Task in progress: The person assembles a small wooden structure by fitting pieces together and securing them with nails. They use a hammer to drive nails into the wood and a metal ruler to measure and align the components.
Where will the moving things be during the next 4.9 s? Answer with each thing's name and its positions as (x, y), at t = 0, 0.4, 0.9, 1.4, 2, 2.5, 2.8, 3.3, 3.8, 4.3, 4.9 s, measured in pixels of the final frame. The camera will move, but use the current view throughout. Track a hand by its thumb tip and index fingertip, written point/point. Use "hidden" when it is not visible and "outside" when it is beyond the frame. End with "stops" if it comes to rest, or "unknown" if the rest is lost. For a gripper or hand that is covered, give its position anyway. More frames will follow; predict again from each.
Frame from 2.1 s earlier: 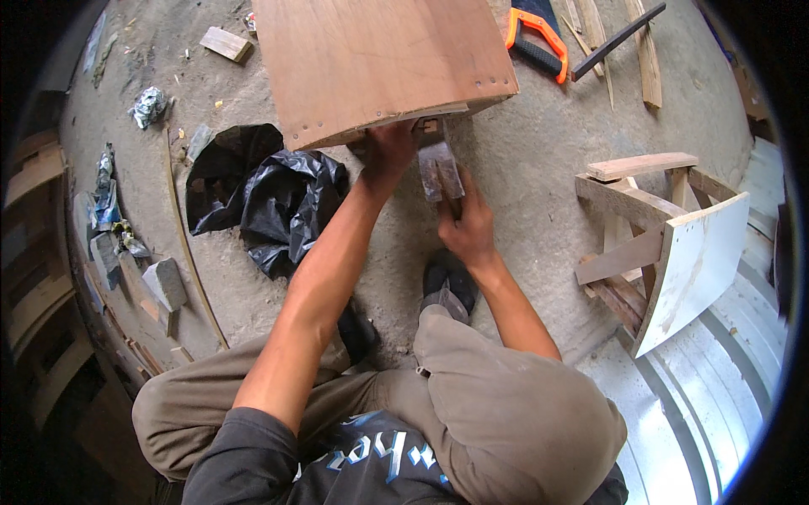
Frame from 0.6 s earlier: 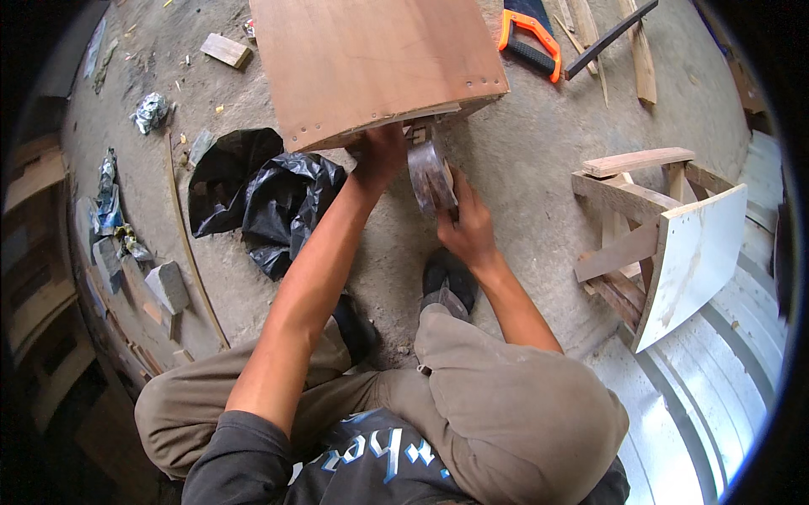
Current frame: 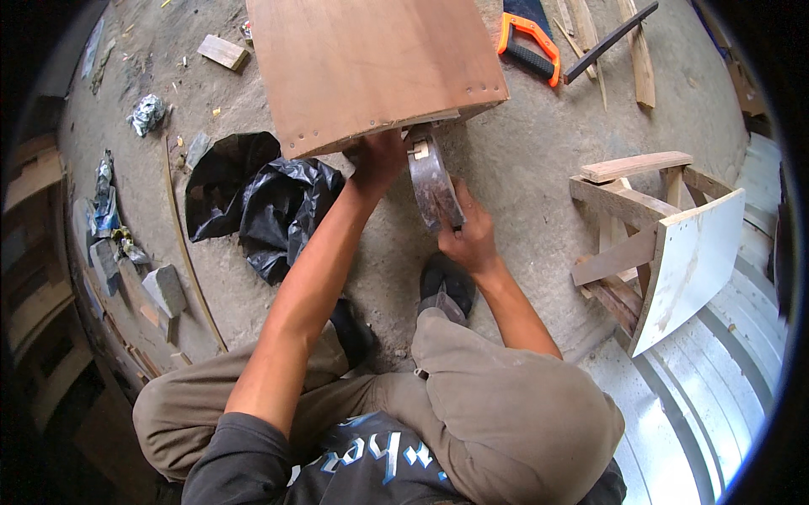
claw hammer with wooden handle: (437, 196) (438, 176) (437, 190) (442, 181) (432, 202) (442, 197) (442, 199) (463, 198) (469, 187) (452, 175) (451, 188)
left hand: (418, 132)/(404, 105) (419, 131)/(404, 105) (418, 131)/(408, 104) (416, 134)/(407, 105) (429, 132)/(419, 108) (428, 130)/(426, 110) (425, 123)/(419, 100) (428, 138)/(428, 119) (429, 122)/(425, 102) (419, 135)/(423, 111) (417, 140)/(420, 114)
right hand: (444, 207)/(457, 170) (439, 209)/(451, 172) (440, 206)/(452, 174) (441, 200)/(455, 171) (428, 222)/(444, 192) (432, 219)/(450, 195) (432, 221)/(448, 195) (443, 223)/(452, 201) (454, 211)/(464, 191) (446, 203)/(456, 181) (443, 215)/(455, 186)

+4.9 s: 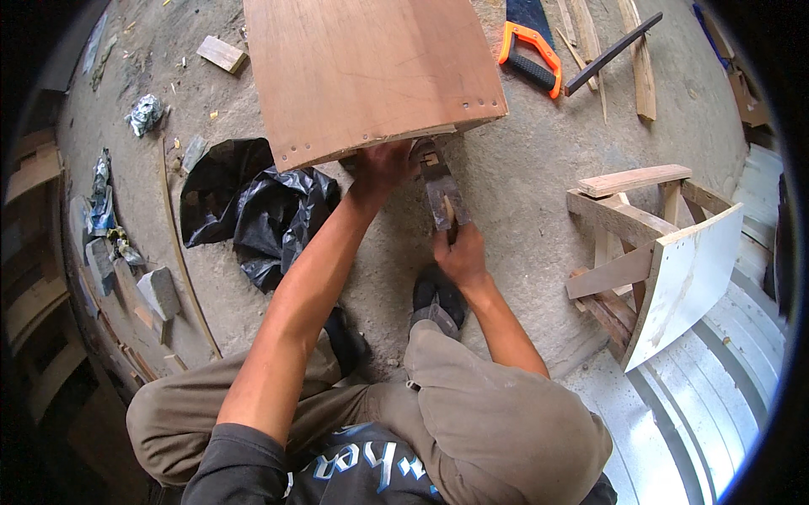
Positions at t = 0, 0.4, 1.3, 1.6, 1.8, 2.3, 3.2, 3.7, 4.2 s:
claw hammer with wooden handle: (445, 198) (442, 200) (439, 188) (436, 182) (435, 190) (438, 172) (477, 222) (473, 212) (467, 230)
left hand: (412, 149)/(416, 122) (416, 142)/(413, 120) (406, 148)/(413, 124) (398, 148)/(405, 127) (404, 143)/(408, 123) (419, 146)/(412, 130) (422, 152)/(418, 116) (318, 254)/(334, 231) (314, 190)/(288, 160)
right hand: (437, 226)/(450, 196) (437, 212)/(449, 182) (434, 211)/(450, 181) (432, 210)/(449, 181) (434, 208)/(450, 180) (429, 199)/(448, 171) (476, 252)/(493, 231) (430, 232)/(433, 214) (392, 158)/(386, 139)

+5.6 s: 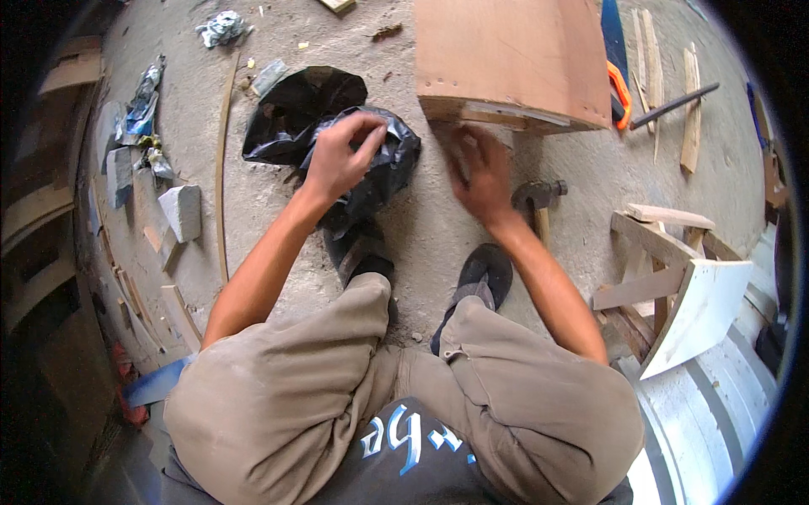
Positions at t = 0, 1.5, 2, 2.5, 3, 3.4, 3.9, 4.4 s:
small metal nail: hidden hidden (377, 130) (444, 165) (467, 121) (460, 121) hidden hidden
left hand: (384, 132)/(383, 120) (337, 101)/(335, 97) (363, 125)/(365, 126) (432, 157)/(436, 159) (455, 129)/(451, 94) (458, 123)/(454, 101) (433, 132)/(425, 122) (456, 152)/(463, 121)
right hand: (451, 152)/(449, 131) (400, 171)/(399, 152) (415, 158)/(418, 138) (460, 163)/(458, 156) (474, 118)/(477, 115) (466, 119)/(469, 112) (467, 121)/(466, 111) (472, 125)/(469, 113)

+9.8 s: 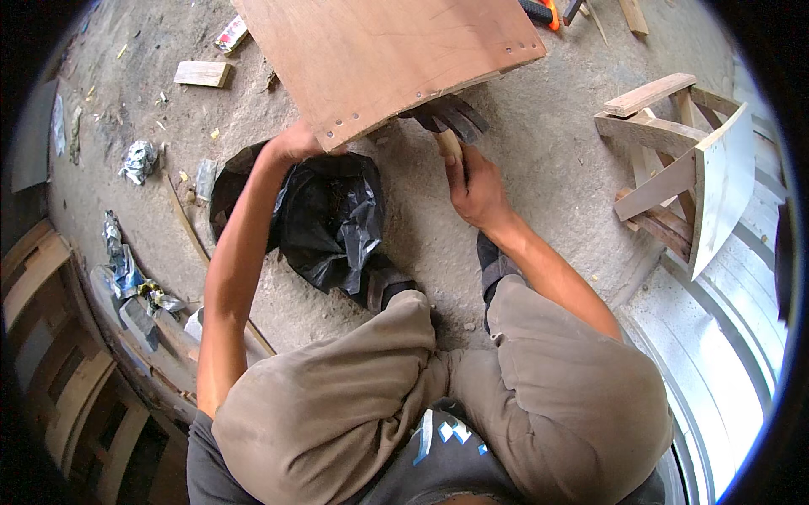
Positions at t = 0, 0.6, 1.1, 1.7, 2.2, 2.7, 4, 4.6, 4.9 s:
left hand: (354, 146)/(362, 120) (392, 129)/(387, 109) (392, 129)/(387, 110) (388, 130)/(384, 112) (384, 136)/(383, 115) (380, 142)/(377, 112) stops

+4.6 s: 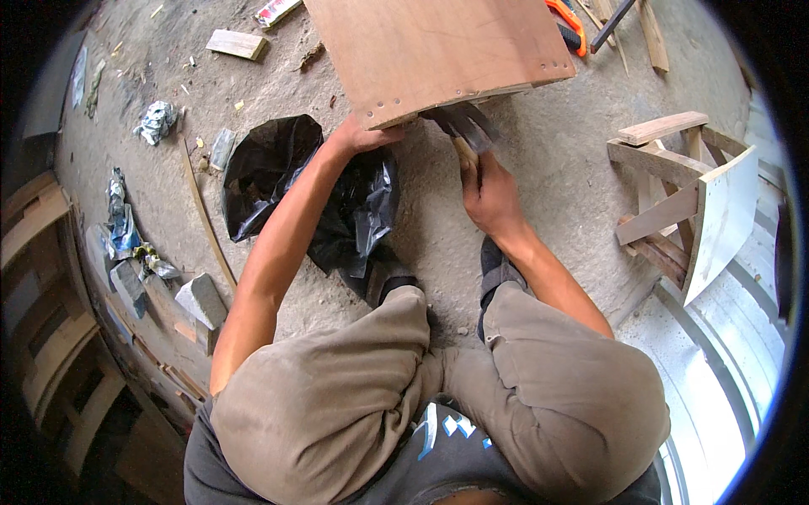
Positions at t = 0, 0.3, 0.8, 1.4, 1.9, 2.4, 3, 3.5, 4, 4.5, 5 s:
left hand: (399, 136)/(406, 110) (398, 137)/(408, 110) (398, 137)/(408, 108) (400, 136)/(410, 109) (400, 135)/(410, 108) (401, 134)/(410, 108) (416, 126)/(412, 102) (417, 120)/(409, 102) stops

